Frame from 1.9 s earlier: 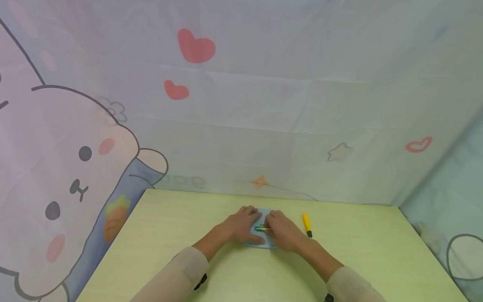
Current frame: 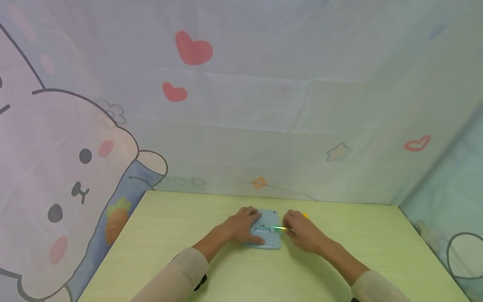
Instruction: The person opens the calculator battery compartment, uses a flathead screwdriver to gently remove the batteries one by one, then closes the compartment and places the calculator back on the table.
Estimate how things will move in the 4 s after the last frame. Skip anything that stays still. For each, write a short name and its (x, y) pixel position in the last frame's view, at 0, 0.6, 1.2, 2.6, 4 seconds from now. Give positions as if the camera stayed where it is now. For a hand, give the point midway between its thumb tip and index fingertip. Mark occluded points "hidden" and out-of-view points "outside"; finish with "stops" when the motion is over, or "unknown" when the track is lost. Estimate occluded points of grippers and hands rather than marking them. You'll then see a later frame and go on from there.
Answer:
pair of green and gold batteries: (281, 228) (287, 229) (290, 230) (290, 235) (289, 235)

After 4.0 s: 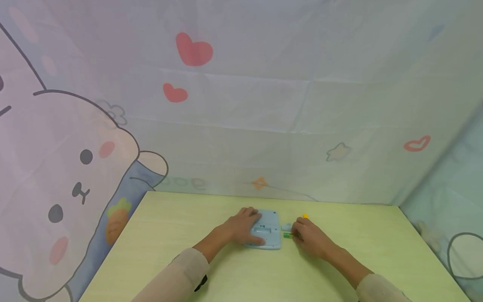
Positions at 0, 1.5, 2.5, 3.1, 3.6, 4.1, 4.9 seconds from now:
right hand: (288, 231) (289, 231) (288, 230) (285, 223) stops

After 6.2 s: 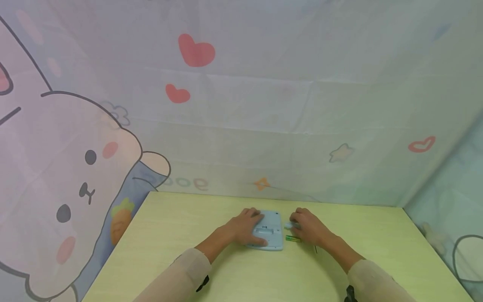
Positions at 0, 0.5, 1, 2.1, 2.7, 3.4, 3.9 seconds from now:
light blue battery cover: (291, 226) (288, 225) (285, 223) (276, 224) (267, 227) (263, 230) (262, 231)
right hand: (286, 221) (284, 220) (280, 219) (272, 221) (265, 223) (259, 224) (259, 226)

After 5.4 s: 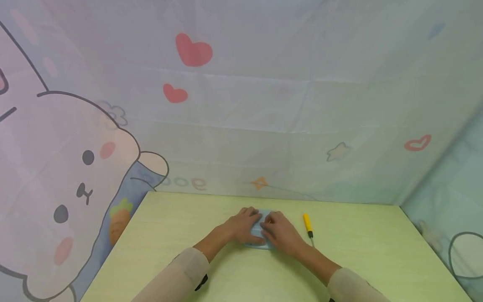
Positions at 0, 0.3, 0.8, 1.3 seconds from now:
right hand: (258, 225) (259, 226) (261, 230) (268, 229)

